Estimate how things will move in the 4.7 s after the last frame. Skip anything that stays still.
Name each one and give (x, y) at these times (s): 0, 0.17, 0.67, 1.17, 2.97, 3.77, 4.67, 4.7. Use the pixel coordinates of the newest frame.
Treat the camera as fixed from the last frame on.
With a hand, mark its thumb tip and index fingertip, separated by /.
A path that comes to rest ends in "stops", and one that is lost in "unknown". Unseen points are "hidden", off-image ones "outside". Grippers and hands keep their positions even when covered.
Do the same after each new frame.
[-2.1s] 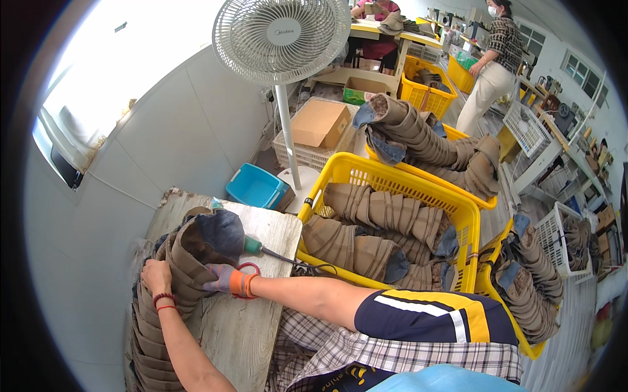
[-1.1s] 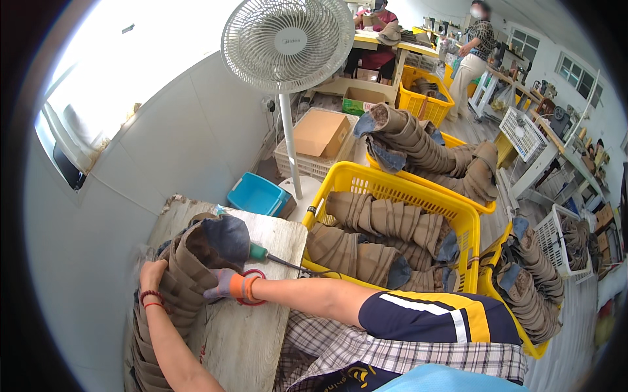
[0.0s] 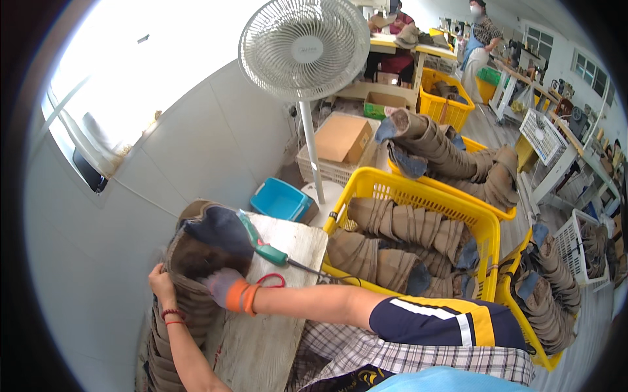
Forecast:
short stack of brown boot uppers: (204, 253) (191, 258) (201, 246) (218, 323) (233, 362) stops
long stack of brown boot uppers: (165, 353) (165, 353) (165, 353) (165, 353) (165, 353) outside outside outside
left hand: (164, 268)/(163, 262) (158, 273)/(158, 267) (157, 253)/(154, 242) (187, 362)/(179, 351) outside outside outside outside
right hand: (210, 291)/(206, 283) (204, 299)/(199, 292) (203, 293)/(194, 281) (257, 361)/(235, 349) (243, 309)/(242, 306) (167, 303)/(170, 307) (132, 319)/(137, 321) (133, 320)/(138, 323)

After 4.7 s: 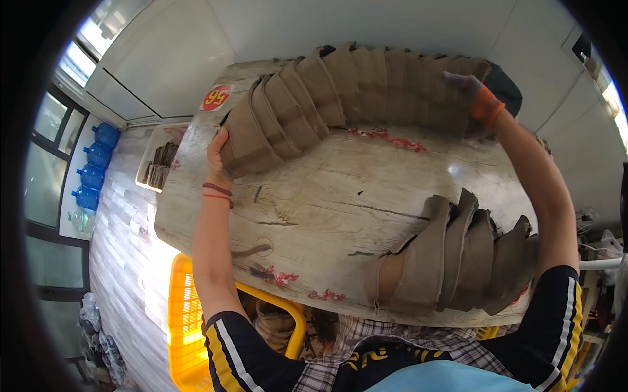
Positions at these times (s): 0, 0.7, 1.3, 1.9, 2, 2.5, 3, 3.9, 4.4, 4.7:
short stack of brown boot uppers: (454, 257) (454, 257) (454, 257) (454, 257) (454, 257) (454, 257) (454, 257) (454, 257) (480, 213) (462, 141)
long stack of brown boot uppers: (361, 88) (256, 185) (205, 391) (202, 351) (212, 345) (211, 353) (210, 347) (243, 367) stops
left hand: (223, 128)/(241, 119) (163, 228)/(178, 209) outside outside (218, 386)/outside (258, 335)/(255, 322) (225, 291)/(224, 277) (297, 280)/(303, 269) (378, 226)/(380, 192) (404, 149)/(396, 128)
right hand: (445, 74)/(434, 78) (458, 56)/(426, 63) (219, 341)/(213, 323) (216, 306)/(221, 280) (236, 299)/(239, 273) (270, 320)/(265, 300) (366, 365)/(361, 349) (482, 338)/(488, 325) (486, 271)/(485, 240) (478, 176)/(477, 149)

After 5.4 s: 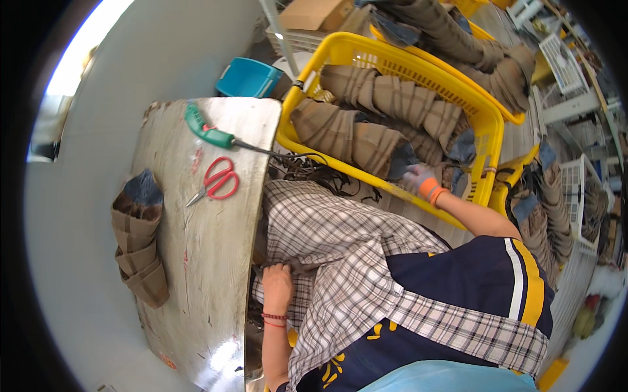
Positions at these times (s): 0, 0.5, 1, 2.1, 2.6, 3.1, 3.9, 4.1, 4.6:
medium stack of brown boot uppers: (351, 139) (352, 143) (348, 146) (169, 226) (170, 253) (166, 242) stops
green electric scissors: (206, 130) (206, 130) (206, 130) hidden (204, 112) (205, 162) (263, 295) (263, 300) (258, 325)
brown fur-lined boot upper: hidden hidden hidden (185, 320) (204, 313) (212, 373) (232, 339) (233, 337) (226, 349)
left hand: (291, 276)/(288, 266) (312, 148)/(312, 135) (315, 118)/(308, 111) (201, 326)/(191, 316) (216, 325)/(206, 323) outside (235, 381)/(228, 367) (234, 377)/(227, 363) (242, 388)/(228, 373)
right hand: (403, 174)/(405, 168) (394, 152)/(391, 158) (380, 158)/(377, 157) (178, 176)/(156, 156) (222, 124)/(218, 97) (230, 156)/(237, 147) (297, 257)/(258, 249) (296, 265)/(256, 256) (290, 297)/(253, 285)

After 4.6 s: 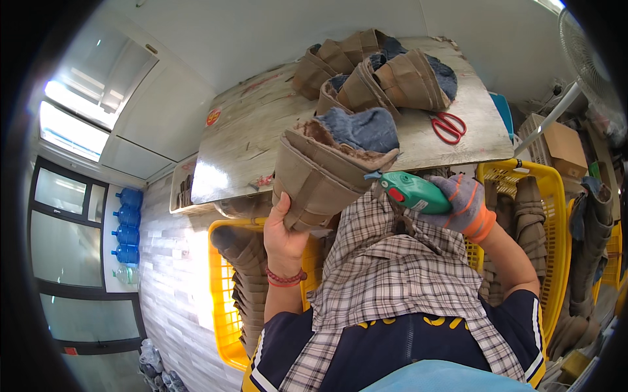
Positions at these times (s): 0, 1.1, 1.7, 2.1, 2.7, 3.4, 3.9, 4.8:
green electric scissors: (414, 192) (382, 172) (386, 164) (387, 170) (373, 172) (342, 172) (343, 154) (390, 129)
brown fur-lined boot upper: (329, 169) (299, 154) (298, 158) (289, 151) (280, 161) (285, 162) (301, 158) (270, 151)
left hand: (281, 195)/(290, 177) (325, 207)/(324, 198) (309, 209)/(301, 197) (293, 185)/(286, 182) (292, 193)/(288, 191) (303, 198)/(298, 194) (323, 200)/(323, 200) (268, 183)/(271, 191)
right hand: (423, 216)/(432, 180) (382, 205)/(395, 176) (388, 189)/(403, 172) (386, 191)/(403, 177) (369, 189)/(387, 177) (334, 189)/(357, 174) (335, 171)/(358, 158) (382, 150)/(399, 140)

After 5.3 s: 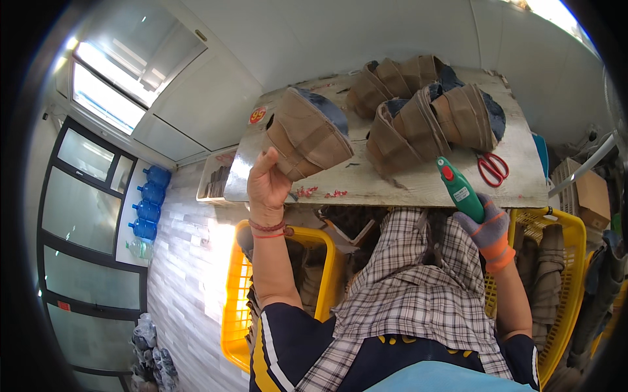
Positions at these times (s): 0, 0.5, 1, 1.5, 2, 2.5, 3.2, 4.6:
green electric scissors: (459, 190) (460, 209) (459, 213) (443, 222) (428, 217) (424, 200) (446, 171) (460, 205)
brown fur-lined boot upper: (308, 151) (293, 132) stops
brown fur-lined boot upper: (307, 132) (370, 167) (373, 175) (376, 182) (350, 174) (350, 166) (365, 179) (327, 108)
left hand: (270, 144)/(283, 128) (318, 169)/(332, 160) (324, 177)/(337, 167) (321, 183)/(335, 172) (319, 202)/(317, 179) (360, 212)/(357, 196) (360, 221)/(358, 209) (300, 161)/(313, 155)
right hand: (455, 217)/(470, 197) (464, 229)/(480, 199) (463, 232)/(477, 202) (446, 239)/(460, 209) (430, 248)/(441, 210) (425, 235)/(437, 200) (446, 203)/(455, 188) (464, 225)/(483, 194)

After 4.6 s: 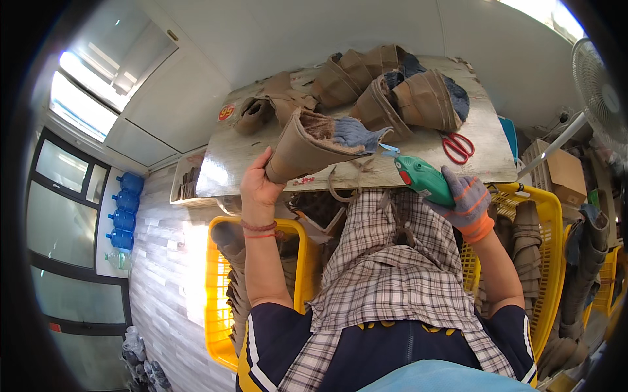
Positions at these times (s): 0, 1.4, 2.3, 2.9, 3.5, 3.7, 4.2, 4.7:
green electric scissors: (424, 180) (401, 187) (409, 152) (467, 171) (443, 174) (423, 177) (425, 183) (410, 186)
brown fur-lined boot upper: (316, 144) (316, 139) (342, 140) (281, 105) stops
brown fur-lined boot upper: (378, 113) (378, 113) (378, 113) (375, 116) (305, 130) (312, 145) (338, 152) (342, 150)
left hand: (265, 149)/(278, 143) (283, 176)/(282, 152) (346, 205)/(350, 190) (365, 133)/(357, 132) (268, 130)/(273, 123) (265, 147)/(274, 142) (289, 149)/(301, 144) (302, 156)/(309, 140)
right hand: (430, 200)/(446, 167) (404, 219)/(415, 182) (412, 181)/(421, 166) (464, 194)/(469, 188) (441, 200)/(458, 175) (428, 200)/(443, 167) (431, 205)/(446, 172) (413, 210)/(428, 179)

